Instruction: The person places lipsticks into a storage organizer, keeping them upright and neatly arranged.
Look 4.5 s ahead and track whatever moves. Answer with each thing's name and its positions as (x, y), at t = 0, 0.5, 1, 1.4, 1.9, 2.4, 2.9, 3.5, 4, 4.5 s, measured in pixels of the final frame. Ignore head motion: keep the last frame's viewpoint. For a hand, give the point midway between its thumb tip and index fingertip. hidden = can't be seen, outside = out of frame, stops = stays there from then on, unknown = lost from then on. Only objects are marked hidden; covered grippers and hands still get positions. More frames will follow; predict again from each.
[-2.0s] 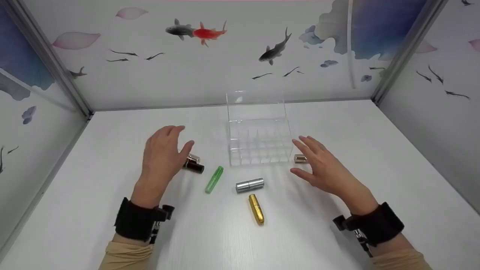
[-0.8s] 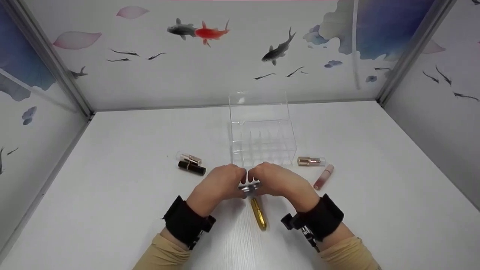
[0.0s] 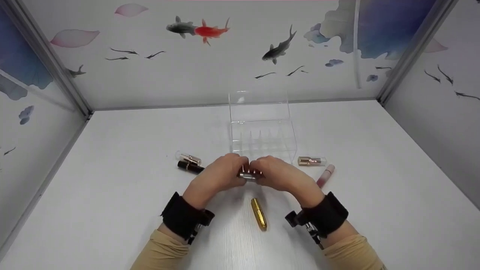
silver lipstick: (250, 175) (251, 147) (249, 133) (243, 136) (239, 146) (238, 153) (238, 155) stops
left hand: (247, 176) (251, 143) (254, 131) (249, 133) (245, 138) (244, 143) (244, 147) stops
right hand: (258, 179) (252, 148) (251, 133) (246, 134) (244, 138) (243, 144) (243, 147) (243, 147) stops

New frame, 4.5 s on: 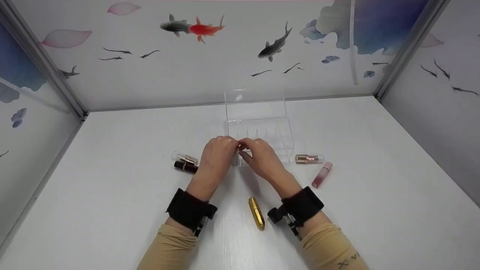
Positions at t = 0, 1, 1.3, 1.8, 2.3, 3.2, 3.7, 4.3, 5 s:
gold bullet-shaped lipstick: (257, 214) (257, 214) (257, 214) (258, 214) (255, 207) (256, 166) (250, 146) (247, 141) (247, 146)
left hand: (239, 147) (255, 175) (261, 209) (264, 221) (260, 213) (261, 167) (254, 143) (251, 138) (250, 142)
right hand: (242, 149) (257, 166) (263, 194) (266, 196) (264, 193) (258, 176) (252, 150) (251, 139) (251, 143)

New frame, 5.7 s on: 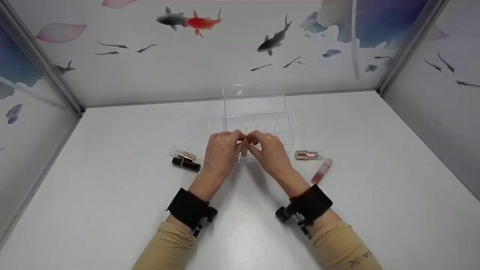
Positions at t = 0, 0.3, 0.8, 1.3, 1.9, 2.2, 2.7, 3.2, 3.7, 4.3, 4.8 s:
green lip balm tube: (212, 178) (212, 178) (212, 178) (212, 178) (212, 178) (212, 178) (212, 178) (212, 178) (212, 179) (215, 183) (221, 171)
left hand: (248, 142) (247, 142) (247, 143) (246, 144) (244, 142) (239, 140) (218, 164) (211, 178) (205, 186) (202, 186) (217, 174)
right hand: (250, 143) (250, 143) (250, 144) (250, 145) (250, 145) (249, 143) (231, 151) (219, 173) (219, 177) (225, 178) (231, 171)

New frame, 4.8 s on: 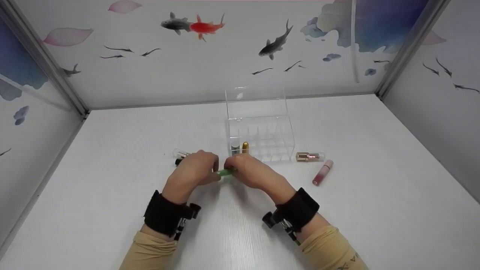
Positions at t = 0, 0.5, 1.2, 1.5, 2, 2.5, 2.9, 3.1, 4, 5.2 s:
green lip balm tube: (223, 173) (234, 149) (252, 137) (258, 135) (259, 134) (258, 138) (256, 141) (255, 143) (256, 150) (255, 152)
left hand: (220, 175) (235, 148) (252, 133) (259, 129) (264, 127) (263, 132) (261, 135) (261, 136) (259, 142) (258, 143)
right hand: (233, 172) (243, 154) (256, 142) (260, 139) (260, 135) (259, 133) (260, 134) (261, 135) (259, 141) (259, 144)

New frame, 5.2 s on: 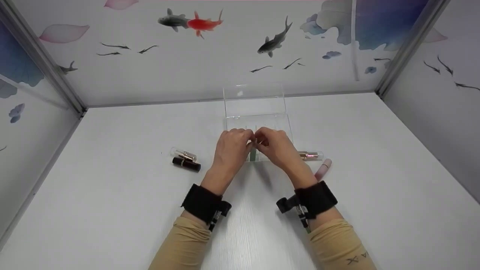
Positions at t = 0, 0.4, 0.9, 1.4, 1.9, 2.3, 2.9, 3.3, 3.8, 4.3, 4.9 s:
black lipstick with gold band: (187, 164) (187, 164) (187, 164) (187, 164) (187, 164) (185, 164) (192, 170) (196, 157) (218, 145) (232, 132) (258, 126)
left hand: (256, 141) (252, 142) (225, 143) (187, 153) (182, 160) (181, 163) (189, 166) (202, 150) (223, 138) (237, 130) (266, 122)
right hand: (257, 143) (257, 142) (242, 137) (210, 168) (203, 171) (203, 174) (204, 175) (211, 162) (229, 149) (241, 138) (259, 126)

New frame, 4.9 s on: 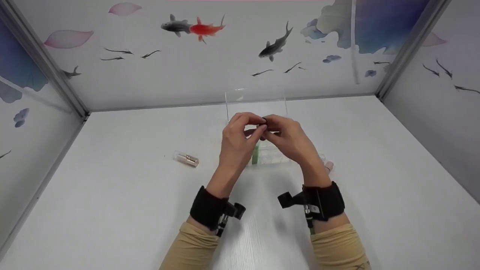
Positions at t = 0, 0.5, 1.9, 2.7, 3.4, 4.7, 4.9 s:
black lipstick with gold band: (263, 130) (268, 134) (266, 147) (266, 152) stops
left hand: (268, 125) (271, 129) (266, 142) (267, 145) (271, 147) (256, 149) (241, 145)
right hand: (261, 129) (269, 129) (269, 139) (269, 142) (271, 142) (268, 142) (258, 137)

